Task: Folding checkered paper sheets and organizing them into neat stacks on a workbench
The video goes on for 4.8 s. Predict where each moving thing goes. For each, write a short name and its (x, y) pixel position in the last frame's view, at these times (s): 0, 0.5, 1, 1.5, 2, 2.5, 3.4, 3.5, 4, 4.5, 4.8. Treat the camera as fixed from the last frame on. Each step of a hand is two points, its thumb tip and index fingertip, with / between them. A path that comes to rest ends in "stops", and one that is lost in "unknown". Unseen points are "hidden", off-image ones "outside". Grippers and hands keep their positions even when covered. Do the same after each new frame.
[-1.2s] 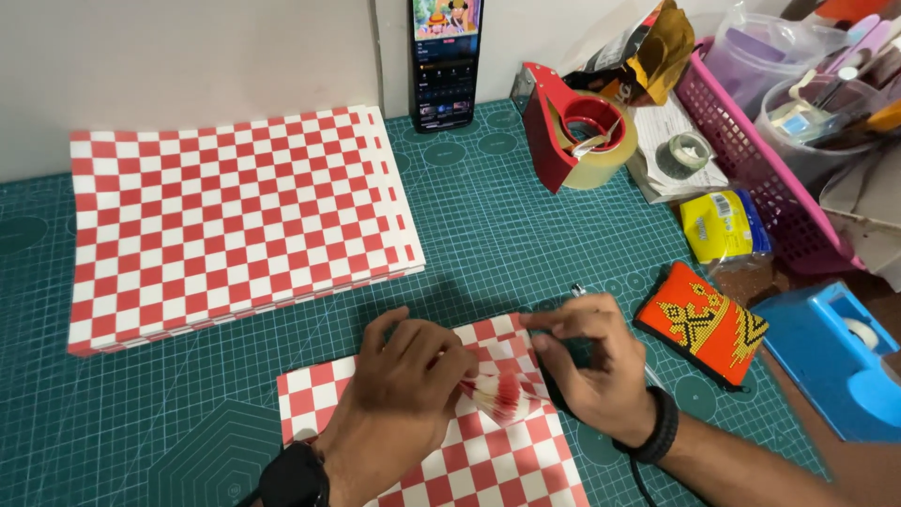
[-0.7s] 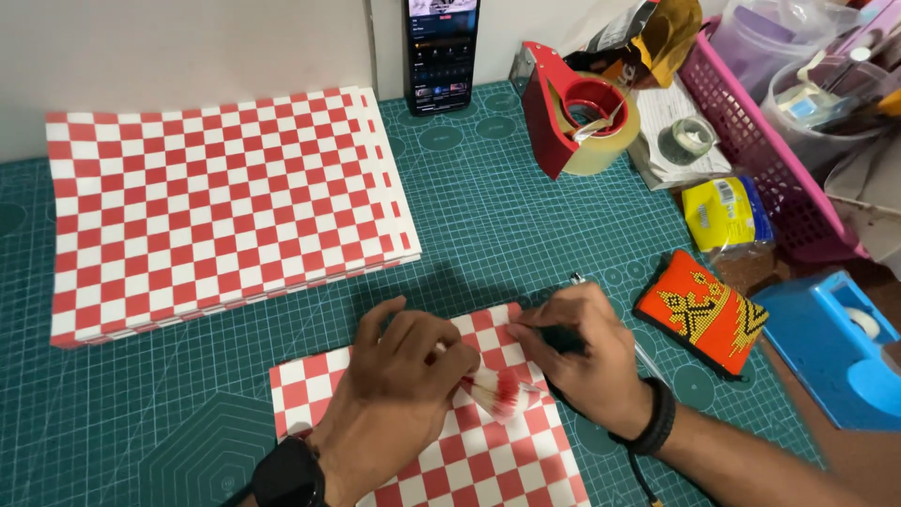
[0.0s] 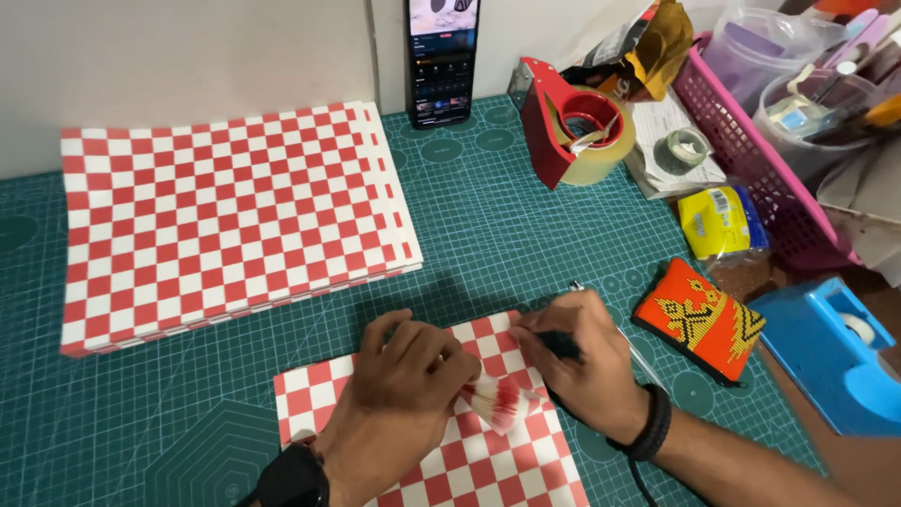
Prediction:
left hand: (439, 360)/(462, 377) (448, 366)/(462, 368) (438, 358)/(455, 377) (456, 361)/(460, 368) (457, 360)/(461, 372) (465, 363)/(462, 373) (442, 356)/(464, 373) (441, 356)/(466, 371) (455, 365)/(468, 370) (454, 362)/(468, 369) (422, 363)/(471, 353)
right hand: (516, 332)/(539, 328) (530, 363)/(554, 373) (514, 330)/(530, 329) (537, 364)/(557, 379) (530, 360)/(553, 354) (521, 372)/(570, 362) (517, 332)/(532, 326) (519, 328)/(532, 328) (526, 331)/(531, 325) (529, 362)/(546, 369) (538, 280)/(547, 255)

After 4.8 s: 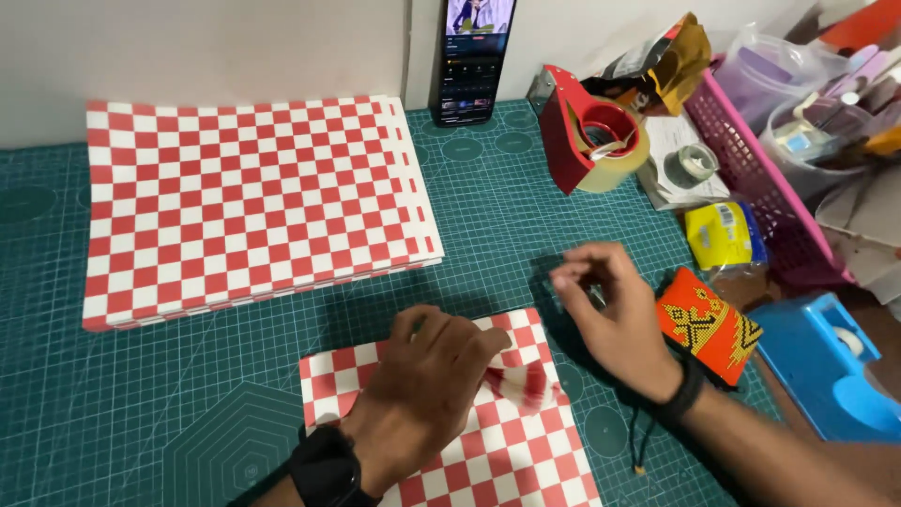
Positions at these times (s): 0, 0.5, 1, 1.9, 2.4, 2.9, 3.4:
left hand: (449, 354)/(499, 346) (478, 358)/(485, 369) (460, 358)/(479, 368) (476, 366)/(485, 378) (479, 366)/(492, 372) (466, 357)/(485, 371) (466, 358)/(482, 373)
right hand: (558, 281)/(569, 257) (456, 144)/(464, 93) (461, 154)/(465, 110) (534, 345)/(547, 330) (540, 373)/(569, 352) (536, 342)/(564, 323) (545, 347)/(576, 329)

